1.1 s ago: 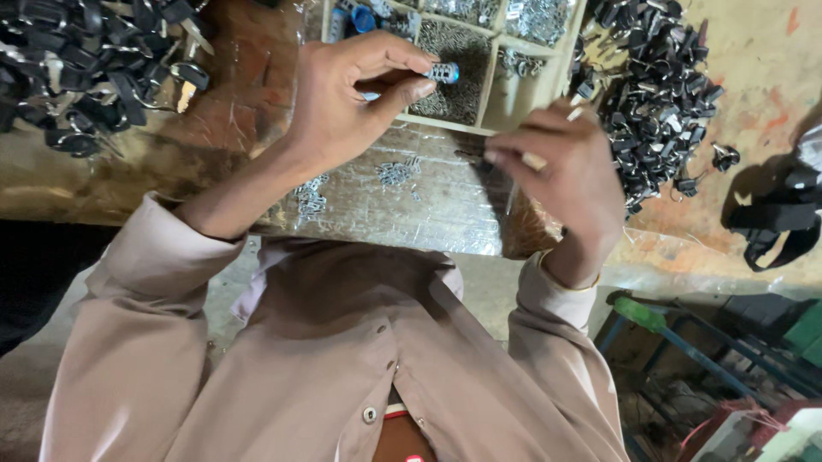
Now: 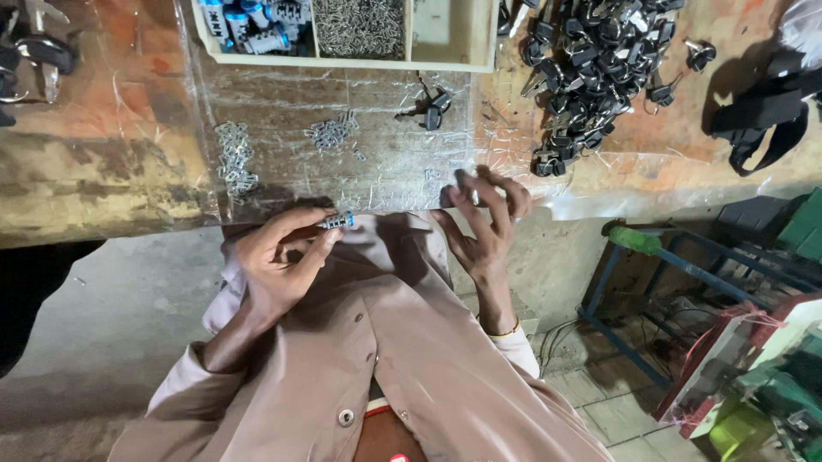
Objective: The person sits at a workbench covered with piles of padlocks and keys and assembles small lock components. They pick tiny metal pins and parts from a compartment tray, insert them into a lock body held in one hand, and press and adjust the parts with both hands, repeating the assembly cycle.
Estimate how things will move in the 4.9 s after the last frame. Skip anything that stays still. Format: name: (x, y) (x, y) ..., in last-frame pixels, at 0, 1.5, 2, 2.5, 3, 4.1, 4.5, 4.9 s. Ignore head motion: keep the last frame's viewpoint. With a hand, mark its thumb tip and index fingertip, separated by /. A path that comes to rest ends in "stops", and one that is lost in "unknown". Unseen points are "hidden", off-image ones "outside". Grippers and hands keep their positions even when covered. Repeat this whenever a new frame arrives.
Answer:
small metal lock cylinder with blue end: (338, 221) (357, 206) (353, 205) (353, 204) (354, 203) (339, 202) stops
left hand: (329, 235)/(318, 212) (345, 222)/(340, 204) (345, 224)/(338, 202) (344, 220)/(339, 200) (345, 221)/(339, 203) (330, 221)/(326, 201) (335, 224)/(329, 209) (332, 223)/(324, 203)
right hand: (432, 212)/(453, 191) (397, 213)/(411, 186) (410, 214)/(425, 193) (385, 214)/(384, 207) (362, 215)/(368, 197) (352, 212)/(356, 189) (372, 218)/(367, 201) (410, 219)/(412, 216)

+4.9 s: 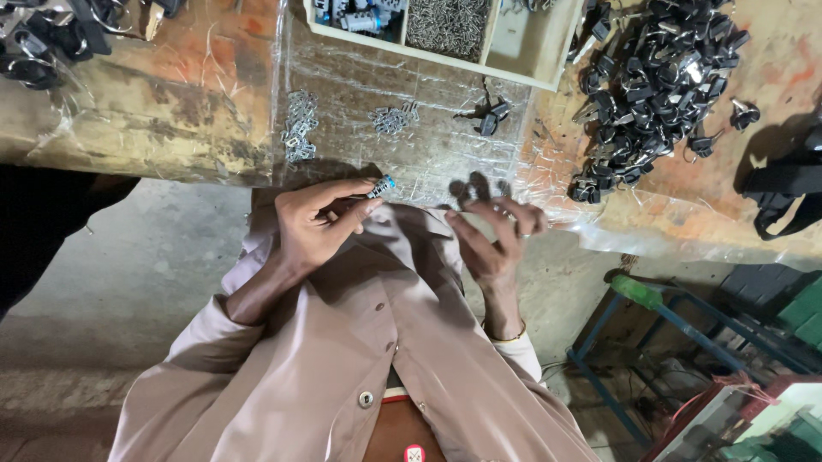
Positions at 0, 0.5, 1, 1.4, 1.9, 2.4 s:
small metal lock cylinder with blue end: (381, 187) (385, 187) (369, 184) (294, 174) (339, 179) (337, 178)
left hand: (372, 205)/(368, 184) (372, 203)/(371, 182) (359, 199)/(357, 182) (293, 192)/(277, 176) (336, 198)/(329, 178) (329, 196)/(325, 181)
right hand: (445, 216)/(449, 212) (398, 205)/(407, 183) (379, 202)/(375, 189) (336, 186)/(337, 153) (359, 205)/(356, 197) (338, 198)/(347, 180)

